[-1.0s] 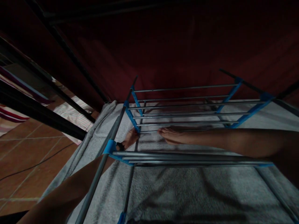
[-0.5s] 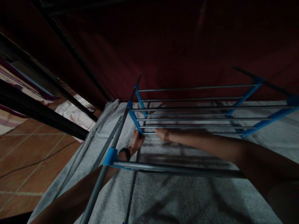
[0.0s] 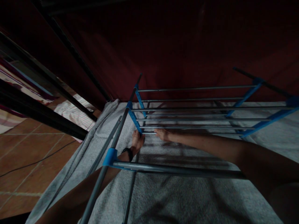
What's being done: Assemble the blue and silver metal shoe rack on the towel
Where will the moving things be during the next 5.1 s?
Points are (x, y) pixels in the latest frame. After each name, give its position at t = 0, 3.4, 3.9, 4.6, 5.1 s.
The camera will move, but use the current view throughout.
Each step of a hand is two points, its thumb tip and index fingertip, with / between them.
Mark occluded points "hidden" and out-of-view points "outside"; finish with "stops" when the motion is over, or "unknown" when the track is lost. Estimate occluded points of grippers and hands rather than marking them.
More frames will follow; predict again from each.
blue and silver metal shoe rack: (196, 143) (190, 149) (190, 149) (193, 142) (192, 142)
left hand: (145, 136)/(144, 131) (139, 142)/(139, 142) unknown

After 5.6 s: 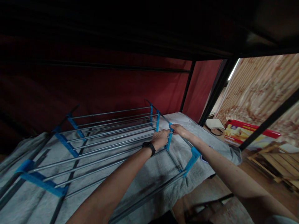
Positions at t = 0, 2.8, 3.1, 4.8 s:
left hand: (165, 137)/(170, 134) (99, 221)/(112, 201) unknown

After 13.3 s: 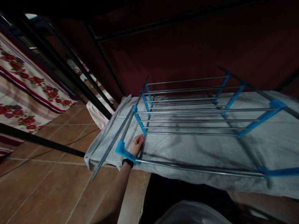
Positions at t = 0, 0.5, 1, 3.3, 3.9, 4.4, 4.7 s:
blue and silver metal shoe rack: (189, 119) (191, 119) (188, 121) (199, 116) stops
left hand: (144, 139)/(143, 135) (144, 139)/(143, 135) (133, 156)/(136, 152) (283, 174)/(279, 168) (277, 169)/(276, 167) (272, 170)/(271, 170) (272, 171)/(271, 171)

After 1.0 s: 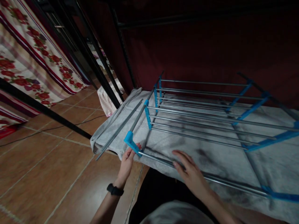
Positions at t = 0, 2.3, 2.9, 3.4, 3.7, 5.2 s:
blue and silver metal shoe rack: (196, 124) (209, 122) (208, 123) (207, 123) (207, 124) (196, 127)
left hand: (136, 148)/(139, 145) (291, 198)/(288, 192) (285, 192)/(284, 190) (279, 192)/(277, 191) (278, 193)/(277, 193) (137, 156)/(132, 147)
right hand: (176, 163)/(173, 153) (186, 186)/(182, 181) (281, 193)/(281, 183) (286, 194)/(277, 186) (286, 197)/(277, 187) unknown

